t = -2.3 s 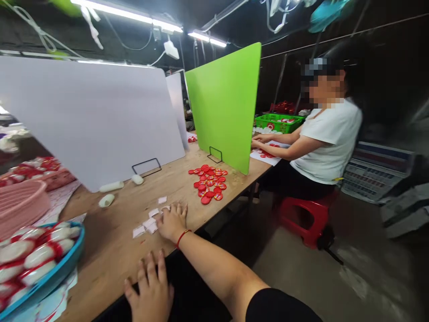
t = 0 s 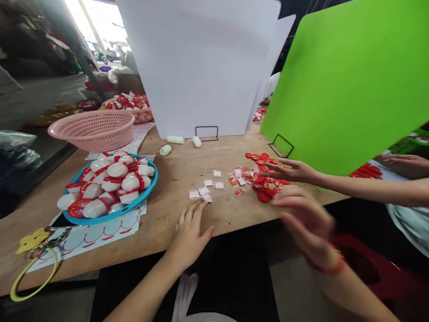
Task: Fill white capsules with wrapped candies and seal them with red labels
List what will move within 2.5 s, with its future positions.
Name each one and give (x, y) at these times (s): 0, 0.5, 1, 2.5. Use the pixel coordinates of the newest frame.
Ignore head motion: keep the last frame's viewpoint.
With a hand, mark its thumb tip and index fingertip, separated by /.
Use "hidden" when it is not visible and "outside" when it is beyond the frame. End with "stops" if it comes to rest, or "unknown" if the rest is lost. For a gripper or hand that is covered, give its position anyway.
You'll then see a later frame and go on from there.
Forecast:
bunch of wrapped candies: (241, 178) (241, 168) (241, 167) (212, 174)
left hand: (208, 224)/(207, 203) (245, 188)/(243, 173) (244, 189)/(244, 178) (202, 192)/(203, 180)

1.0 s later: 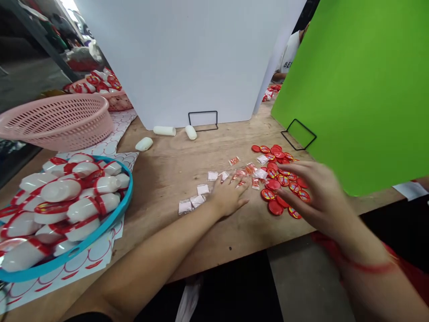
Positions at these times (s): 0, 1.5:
bunch of wrapped candies: (247, 174) (204, 190)
left hand: (249, 199)/(249, 182) (195, 205)/(196, 187)

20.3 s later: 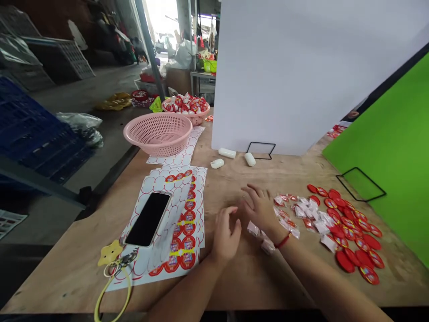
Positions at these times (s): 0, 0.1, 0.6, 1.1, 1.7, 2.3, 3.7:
stack of white capsule shells: (217, 164) (217, 164) (226, 174) (235, 210) (238, 214) (233, 207) (218, 212)
white capsule shell: hidden hidden hidden hidden (246, 211) (264, 206) (264, 206)
left hand: (236, 219)/(238, 209) (235, 219)/(238, 210) (229, 211)/(223, 197) (239, 213)/(234, 202) (243, 217)/(243, 204) (239, 210)/(230, 198) (255, 231)/(252, 215)
right hand: (243, 199)/(240, 188) (230, 181)/(230, 168) (224, 174)/(223, 172) (251, 199)/(255, 199) (241, 215)/(239, 206) (261, 192)/(261, 184) unknown

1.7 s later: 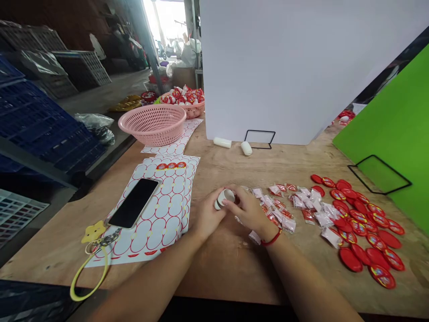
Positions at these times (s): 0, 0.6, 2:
stack of white capsule shells: (222, 200) (217, 193) (196, 194)
white capsule shell: (229, 196) (248, 189) (248, 189)
left hand: (228, 203)/(230, 190) (224, 196)/(217, 185) (238, 217)/(235, 200)
right hand: (224, 200)/(224, 191) (251, 179)/(253, 171) unknown

